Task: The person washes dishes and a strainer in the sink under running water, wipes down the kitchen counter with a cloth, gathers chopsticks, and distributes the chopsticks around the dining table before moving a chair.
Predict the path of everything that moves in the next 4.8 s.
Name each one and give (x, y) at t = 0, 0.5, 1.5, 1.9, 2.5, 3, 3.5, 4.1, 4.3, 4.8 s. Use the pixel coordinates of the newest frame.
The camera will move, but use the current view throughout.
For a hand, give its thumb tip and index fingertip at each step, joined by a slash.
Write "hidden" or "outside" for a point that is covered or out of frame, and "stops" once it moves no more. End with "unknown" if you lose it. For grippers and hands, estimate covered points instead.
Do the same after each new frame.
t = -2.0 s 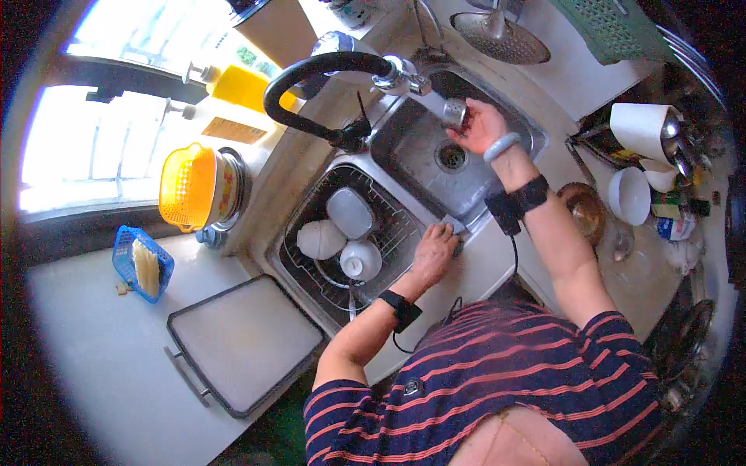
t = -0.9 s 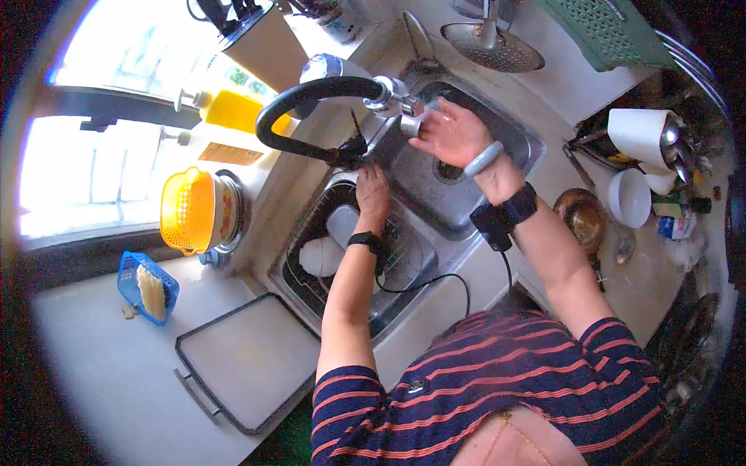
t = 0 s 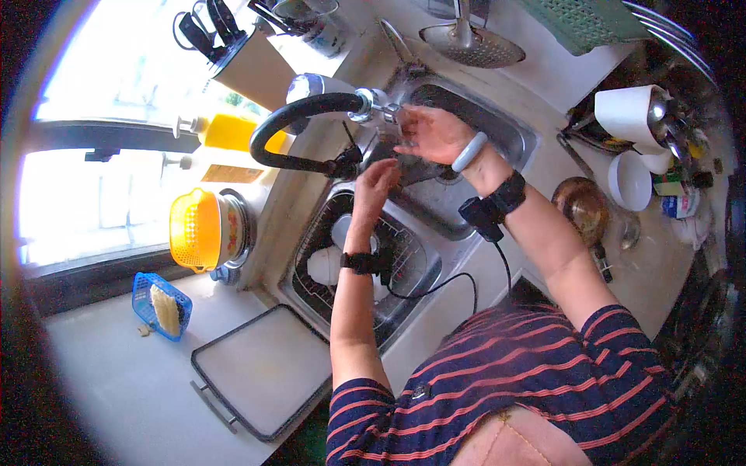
metal drain strainer cup: (393, 126) (418, 136) (471, 131) (482, 137) (484, 142) (487, 135) (481, 139) (487, 133) stops
grey dishcloth: (408, 172) (420, 171) (420, 171) (420, 171) (424, 193) (433, 149) (438, 137) (445, 138) (424, 178) (485, 206)
black faucet lever: (349, 137) (349, 137) (364, 142) (369, 144) hidden hidden hidden hidden hidden hidden
left hand: (393, 170)/(396, 161) (322, 137)/(316, 128) (364, 134)/(363, 128) (383, 127)/(384, 116) (453, 182)/(445, 181) (455, 162)/(447, 150) (461, 163)/(456, 154) (462, 154)/(453, 142) (453, 189)/(446, 186) (479, 207)/(471, 200)
right hand: (413, 105)/(404, 110) (431, 118)/(418, 122) (485, 122)/(477, 123) (494, 127)/(486, 127) (499, 135)/(490, 134) (502, 131)/(498, 130) (498, 134)/(491, 131) (502, 129)/(498, 128) stops

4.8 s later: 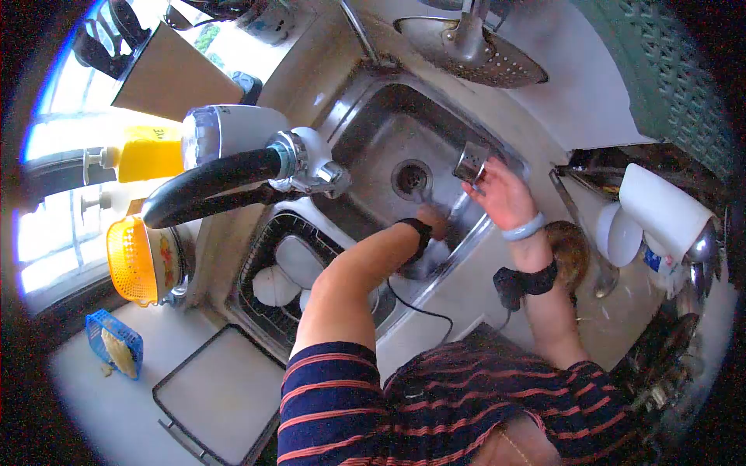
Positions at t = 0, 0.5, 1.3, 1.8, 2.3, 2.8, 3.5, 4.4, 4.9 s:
metal drain strainer cup: (471, 163) (467, 170) (495, 173) (501, 172) (513, 167) (491, 170) (499, 170) (517, 186) (494, 199)
grey dishcloth: (450, 228) (455, 222) (422, 267) (468, 154) (471, 170) (447, 142) (402, 95) (416, 105) (395, 102)
left hand: (442, 228)/(435, 218) (449, 221)/(447, 215) (421, 254)/(416, 250) (460, 169)/(459, 164) (473, 196)/(475, 186) (484, 189)/(489, 189) (418, 101)/(410, 86) (429, 113)/(433, 118) (415, 127)/(410, 104)
right hand: (492, 163)/(484, 154) (489, 169)/(478, 160) (517, 174)/(507, 166) (528, 172)/(512, 160) (544, 171)/(528, 157) (521, 170)/(504, 158) (528, 173)/(510, 159) (549, 190)/(538, 178) (528, 197)/(517, 189)

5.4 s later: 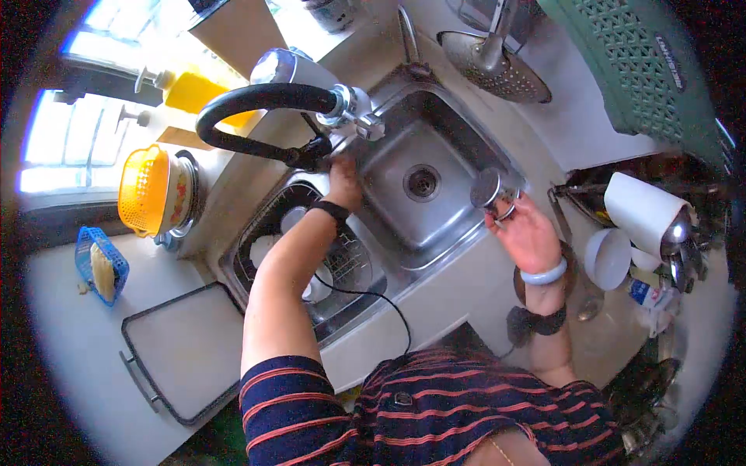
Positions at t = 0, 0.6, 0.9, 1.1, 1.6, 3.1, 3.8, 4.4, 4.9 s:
metal drain strainer cup: (493, 192) (499, 199) (498, 201) (492, 195) (480, 194) (422, 182) stops
grey dishcloth: (343, 156) (346, 157) (344, 172) (356, 173) (384, 176) (420, 192) (449, 191) (450, 179) (416, 130)
left hand: (366, 169)/(366, 149) (363, 188)/(357, 170) (381, 175)/(374, 167) (388, 204)/(383, 201) (394, 190)/(394, 183) (411, 221)/(423, 206) (330, 109)/(307, 108) (345, 120)/(330, 106) (418, 123)/(418, 119)
right hand: (522, 197)/(515, 188) (526, 206)/(516, 192) (525, 201)/(515, 188) (520, 194)/(509, 181) (503, 190)/(496, 179) (434, 185)/(431, 181) (472, 185)/(466, 183) (466, 182)/(463, 170) (414, 123)/(409, 118)

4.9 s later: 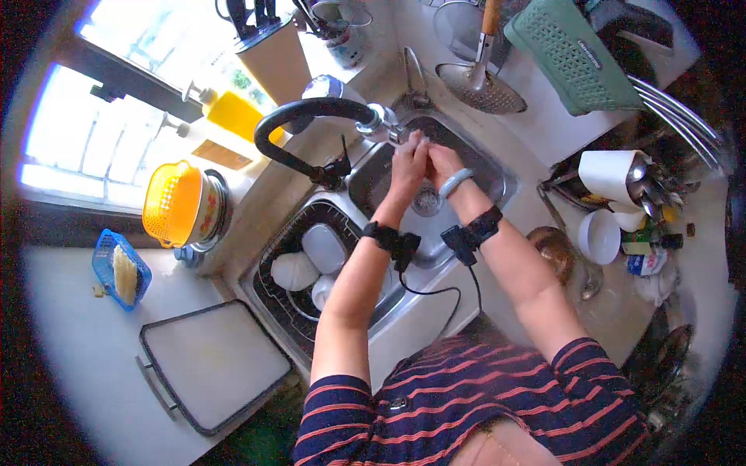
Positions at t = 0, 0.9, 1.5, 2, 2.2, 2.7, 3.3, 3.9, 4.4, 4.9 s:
grey dishcloth: (424, 144) (426, 217) (379, 218) (403, 295) (376, 308) (372, 272) (347, 295) (353, 284) (357, 249) (314, 202)
black faucet spout with water filter: (312, 106) (315, 107) (308, 153) (260, 198) (249, 202) (232, 203) stops
wire dish rack with dishes: (321, 266) (321, 266) (321, 266) (321, 266) (321, 266) (321, 266) (330, 278) stops
left hand: (426, 138)/(425, 136) (432, 202)/(422, 201) (381, 236)/(382, 230) (400, 297)/(400, 290) (373, 311)/(374, 302) (386, 287)/(377, 277) (349, 305)/(345, 293) (359, 291)/(358, 286) (358, 258)/(355, 252) (335, 208)/(332, 200)
right hand: (422, 140)/(417, 137) (415, 119)/(394, 112) (382, 167)/(373, 170) (310, 259)/(313, 252) (301, 274)/(302, 267) (275, 274)/(278, 282) (377, 286)/(377, 281) (379, 283)/(378, 276) (390, 282)/(380, 267) (389, 288)/(382, 276)

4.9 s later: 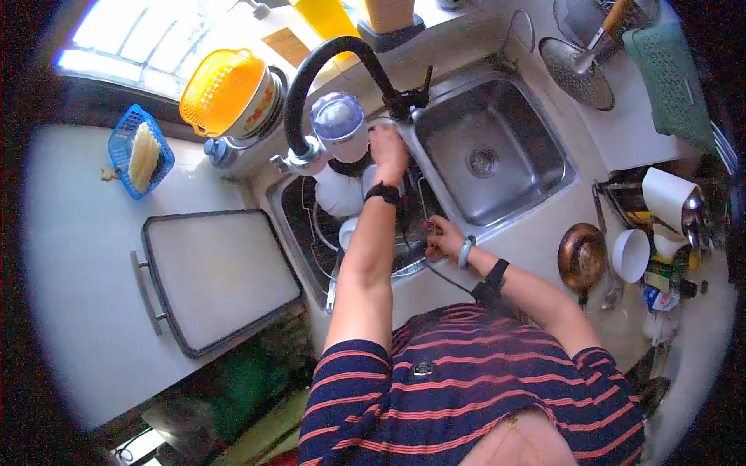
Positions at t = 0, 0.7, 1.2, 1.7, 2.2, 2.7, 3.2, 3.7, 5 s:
grey dishcloth: (380, 125) (437, 208) (422, 260) (333, 291) (389, 279) (436, 247) (319, 268) (340, 271) (324, 228)
left hand: (400, 136)/(399, 128) (433, 212)/(430, 202) (413, 272)/(420, 263) (330, 285)/(330, 280) (379, 271)/(380, 266) (434, 246)/(436, 240) (320, 271)/(321, 269) (344, 273)/(346, 280) (315, 217)/(321, 218)
right hand: (430, 234)/(426, 220) (444, 206)/(428, 213) (430, 216)/(424, 218) (434, 210)/(428, 213) (423, 208)/(423, 209) (415, 200)/(413, 202) (440, 194)/(438, 195) (443, 207)/(444, 205) (448, 203)/(448, 205)

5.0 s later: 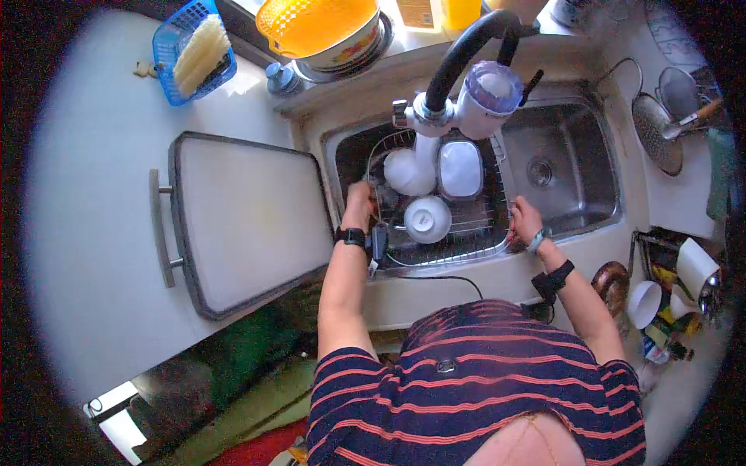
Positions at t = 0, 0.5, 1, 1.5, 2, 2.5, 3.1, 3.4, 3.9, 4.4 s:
grey dishcloth: (377, 192) (389, 147) (374, 143) (419, 176) (452, 145) (437, 177) (546, 167) (553, 204) (568, 137) (517, 121)
wire dish rack with dishes: (438, 196) (443, 199) (452, 196) (506, 208) (520, 211) (533, 229) (538, 231) (533, 228) (540, 233) (538, 234)
left hand: (370, 178)/(376, 182) (382, 146)/(386, 138) (367, 144)/(368, 134) (417, 163)/(424, 159) (448, 148)/(452, 131) (437, 179)/(428, 177) (541, 177)/(546, 155) (540, 229)/(551, 213) (568, 147)/(576, 140) (522, 127)/(508, 121)
right hand: (513, 205)/(513, 207) (512, 204)/(513, 205) (532, 192)/(526, 192) (589, 184)/(587, 178) (599, 194)/(597, 186) (605, 202)/(603, 195) stops

